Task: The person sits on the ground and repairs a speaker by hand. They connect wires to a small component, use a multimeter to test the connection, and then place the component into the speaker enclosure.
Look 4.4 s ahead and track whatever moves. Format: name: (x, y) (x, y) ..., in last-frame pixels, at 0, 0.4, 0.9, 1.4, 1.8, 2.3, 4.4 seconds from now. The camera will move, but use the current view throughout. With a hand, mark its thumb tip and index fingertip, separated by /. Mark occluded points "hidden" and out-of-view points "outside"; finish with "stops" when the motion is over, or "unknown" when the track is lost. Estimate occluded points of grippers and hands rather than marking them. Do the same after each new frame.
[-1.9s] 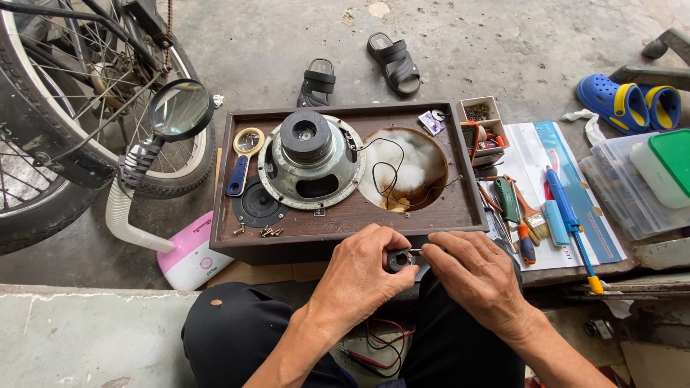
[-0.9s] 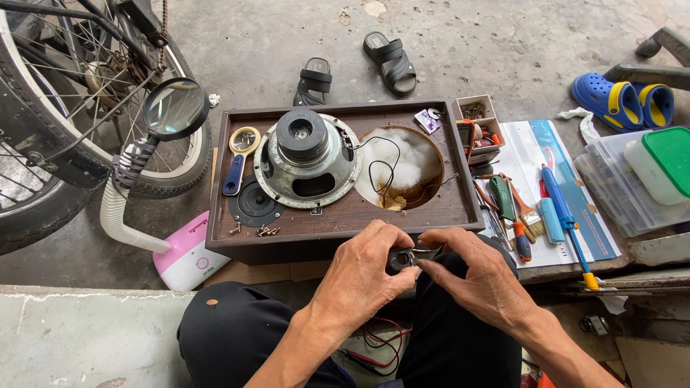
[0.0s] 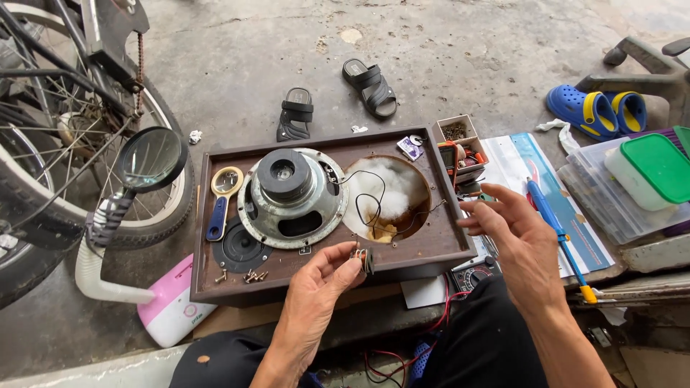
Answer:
small round black component with copper coil: (363, 261) (359, 236) (371, 228) (373, 233) (367, 240) (362, 235) hidden
thin black speaker wire: (375, 209) (375, 209) (375, 209) (375, 209) (375, 209) (379, 213) (381, 177)
left hand: (359, 263)/(359, 247) (344, 226)/(362, 218) (369, 227)/(368, 210) (373, 236)/(371, 212) (373, 247)/(368, 215) (371, 242)/(365, 217) (405, 239)/(407, 236)
right hand: (474, 206)/(476, 187) (418, 138)/(416, 131) (423, 159)/(419, 151) (436, 188)/(435, 186) (436, 194)/(436, 196) (439, 214)/(437, 214) (411, 156)/(410, 157)

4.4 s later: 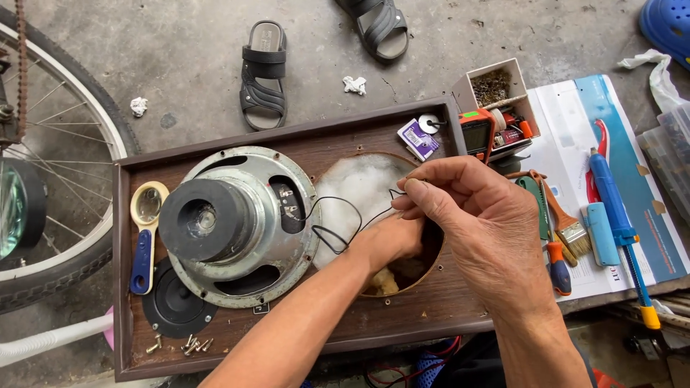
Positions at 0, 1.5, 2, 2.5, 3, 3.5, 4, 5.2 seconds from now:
thin black speaker wire: (356, 223) (344, 295) (351, 290) (347, 262) (344, 253) (344, 257) (344, 261) (358, 253)
left hand: (410, 242)/(413, 240) (353, 354)/(357, 323) (363, 361)/(348, 320) (287, 319)/(282, 333) (313, 270)/(315, 249) (286, 233)/(281, 208) (289, 220)/(282, 204) (287, 233)/(274, 190)
right hand: (410, 185)/(408, 182) (416, 214)/(413, 182) (393, 207)/(392, 201) (301, 181)/(297, 174) (302, 188)/(297, 192) (302, 197)/(301, 189) (290, 206)/(292, 195) (303, 183)/(305, 188)

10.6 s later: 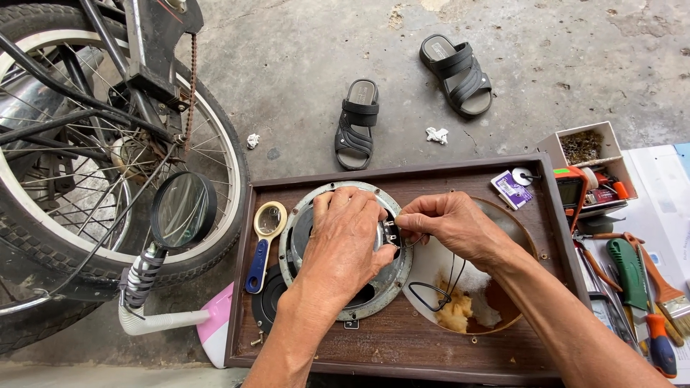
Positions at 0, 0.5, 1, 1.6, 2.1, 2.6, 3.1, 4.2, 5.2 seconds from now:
left hand: (385, 250)/(380, 223) (392, 255)/(383, 220) (375, 270)/(352, 191) (388, 247)/(383, 220) (384, 248)/(381, 220) (389, 250)/(384, 214) (390, 252)/(383, 218) (387, 249)/(381, 219) (399, 252)/(384, 219)
right hand: (398, 219)/(398, 225) (399, 220)/(400, 226) (400, 219)/(398, 227) (398, 220)/(397, 222) (394, 220)/(393, 222) (408, 203)/(403, 202) (404, 210)/(398, 211) (404, 219)/(399, 221) (403, 220)/(402, 224)

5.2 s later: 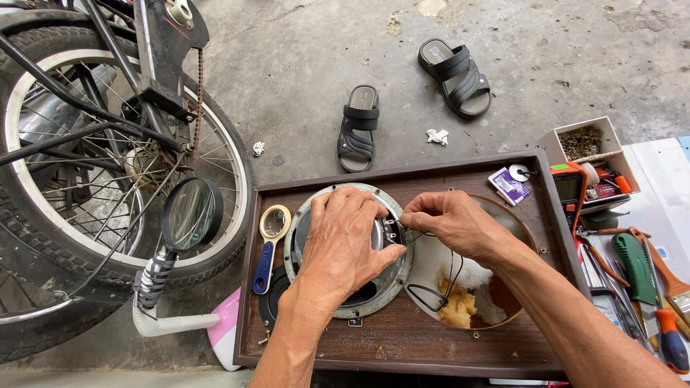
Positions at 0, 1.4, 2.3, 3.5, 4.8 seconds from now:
small purple and white packet: (509, 186) (509, 186) (514, 175) (549, 263) outside
flat metal washer: (520, 172) (520, 172) hidden hidden (371, 387)
left hand: (399, 250)/(383, 219) (396, 251)/(382, 217) (238, 264)/(216, 231) (347, 363)/(342, 313) outside
right hand: (402, 219)/(402, 223) (409, 206)/(403, 212) (504, 186)/(522, 152) (538, 251)/(535, 248) outside

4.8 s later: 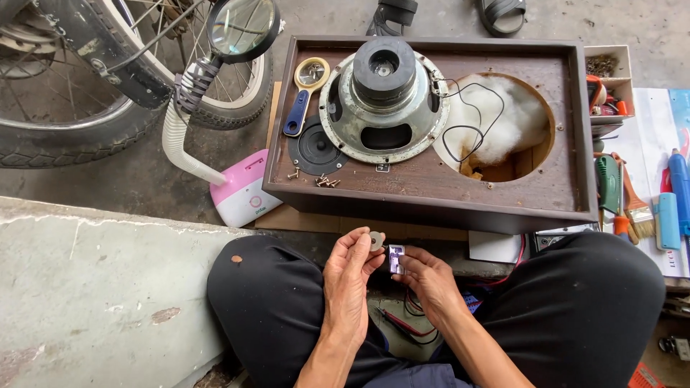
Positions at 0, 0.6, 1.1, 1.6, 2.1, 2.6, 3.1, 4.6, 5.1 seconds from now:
small purple and white packet: (396, 260) (413, 274) (399, 286) (436, 304) (490, 329) (494, 318) (518, 330) hidden hidden
flat metal washer: (375, 240) (387, 244) (384, 256) (407, 253) (443, 244) (451, 248) (480, 259) hidden hidden
left hand: (368, 238)/(372, 231) (378, 243)/(381, 236) (384, 251)/(387, 243) (404, 239)/(404, 239) (438, 228)/(439, 236) (446, 231)/(454, 243) (482, 229)/(475, 252) (360, 192)/(361, 200) (422, 185)/(422, 212)
right hand: (404, 257)/(399, 252) (413, 245)/(402, 252) (401, 263)/(398, 264) (426, 257)/(423, 267) (478, 256)/(455, 244) (474, 248)/(458, 245) (502, 268)/(499, 263) (597, 101)/(588, 104) (628, 189)/(601, 198)

